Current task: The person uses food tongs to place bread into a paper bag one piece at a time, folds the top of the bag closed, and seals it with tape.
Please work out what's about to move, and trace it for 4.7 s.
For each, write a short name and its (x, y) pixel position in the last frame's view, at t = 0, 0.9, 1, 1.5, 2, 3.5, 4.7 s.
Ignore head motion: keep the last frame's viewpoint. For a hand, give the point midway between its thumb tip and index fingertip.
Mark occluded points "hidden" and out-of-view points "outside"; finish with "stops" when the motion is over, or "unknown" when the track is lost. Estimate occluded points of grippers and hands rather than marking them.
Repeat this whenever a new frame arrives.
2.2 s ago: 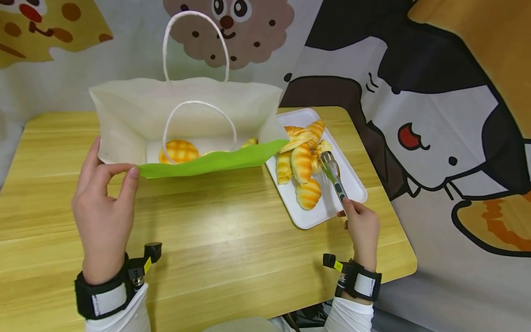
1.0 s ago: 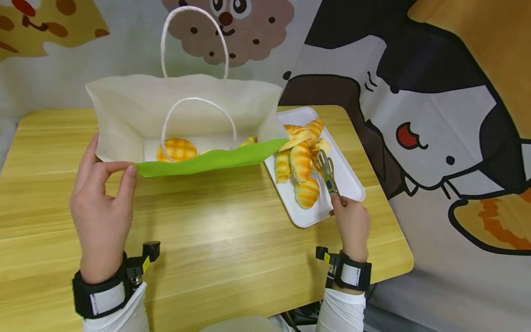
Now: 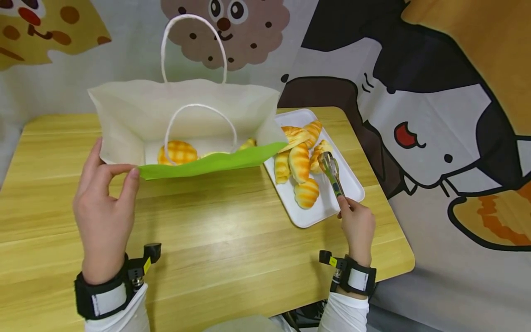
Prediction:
metal food tongs: (334, 181) (347, 176) (348, 174) (358, 162) (352, 143) (288, 140) (272, 144)
ridged yellow bread piece: (320, 154) (332, 149) (333, 146) (347, 120) (337, 88) (232, 92) (202, 102)
right hand: (344, 198) (358, 197) (359, 196) (365, 188) (359, 177) (323, 163) (309, 168)

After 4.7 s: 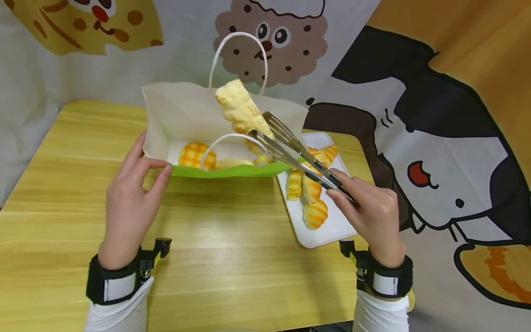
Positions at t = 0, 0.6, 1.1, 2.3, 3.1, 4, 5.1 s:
metal food tongs: (299, 157) (264, 158) (260, 155) (296, 145) (346, 148) (346, 181) (337, 174)
ridged yellow bread piece: (243, 111) (208, 134) (215, 139) (213, 161) stops
right hand: (331, 184) (297, 173) (291, 166) (326, 168) (358, 185) (355, 208) (345, 195)

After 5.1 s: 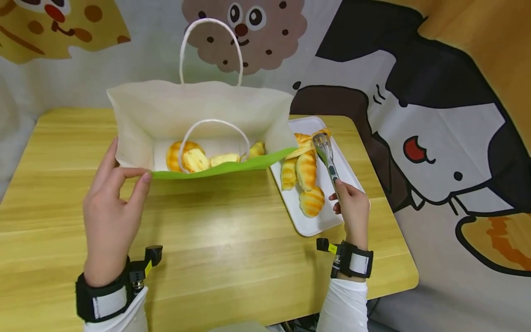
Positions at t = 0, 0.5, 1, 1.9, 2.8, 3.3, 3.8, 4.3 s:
metal food tongs: (329, 160) (321, 154) (313, 150) (320, 152) (345, 157) (363, 151) (374, 142) (338, 138)
triangular golden pastry: (304, 143) (304, 143) (304, 143) (304, 140) (321, 132) (335, 119) (339, 101) (295, 105)
right hand: (339, 182) (332, 173) (322, 166) (327, 171) (349, 178) (364, 176) (374, 175) (345, 172)

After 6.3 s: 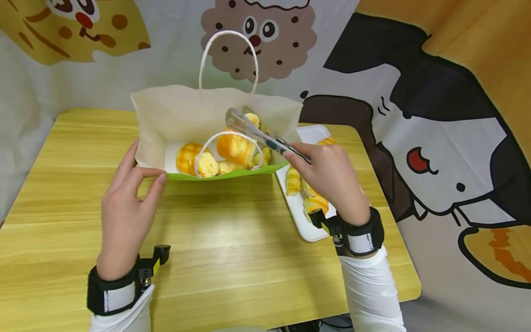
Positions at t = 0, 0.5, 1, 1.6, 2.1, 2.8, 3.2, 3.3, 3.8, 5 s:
metal food tongs: (267, 139) (275, 130) (278, 130) (295, 132) (325, 147) (344, 165) (347, 177) (348, 179) (343, 191) (333, 201)
triangular golden pastry: (238, 144) (227, 135) stops
right hand: (290, 155) (298, 145) (301, 146) (321, 158) (338, 174) (351, 191) (354, 196) (354, 199) (349, 208) (342, 218)

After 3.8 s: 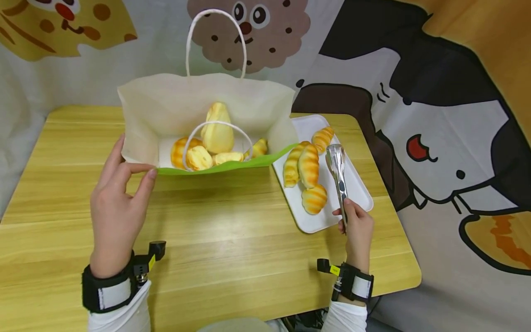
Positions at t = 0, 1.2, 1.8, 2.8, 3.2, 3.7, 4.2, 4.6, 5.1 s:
metal food tongs: (340, 183) (330, 193) (323, 194) (317, 190) (321, 187) (337, 182) (351, 172) (356, 160) (350, 148)
long striped bread roll: (308, 166) (308, 166) (308, 166) (305, 165) (311, 162) (327, 152) (344, 135) (349, 114) (335, 93)
right hand: (347, 200) (340, 210) (336, 211) (328, 208) (333, 208) (347, 204) (360, 196) (367, 190) (367, 178)

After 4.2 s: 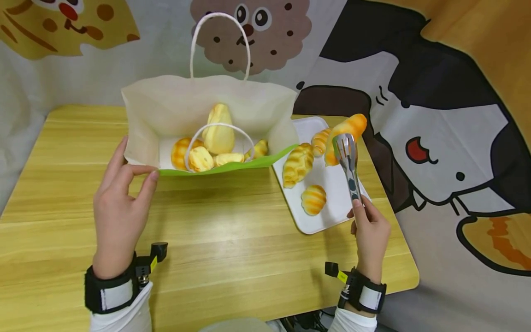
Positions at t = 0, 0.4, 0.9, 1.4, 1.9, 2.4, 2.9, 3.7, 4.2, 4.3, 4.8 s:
metal food tongs: (351, 173) (356, 161) (351, 149) (318, 145) (305, 142) (295, 143) (280, 141) (280, 142) (282, 142) (283, 143) (291, 144)
long striped bread roll: (344, 136) (350, 116) (337, 95) (281, 96) (259, 106) (251, 119) (243, 121) (242, 126) (244, 127) (245, 127) (249, 142)
right hand: (361, 197) (367, 191) (368, 179) (344, 168) (333, 160) (319, 155) (307, 153) (304, 151) (307, 158) (307, 158) (312, 154)

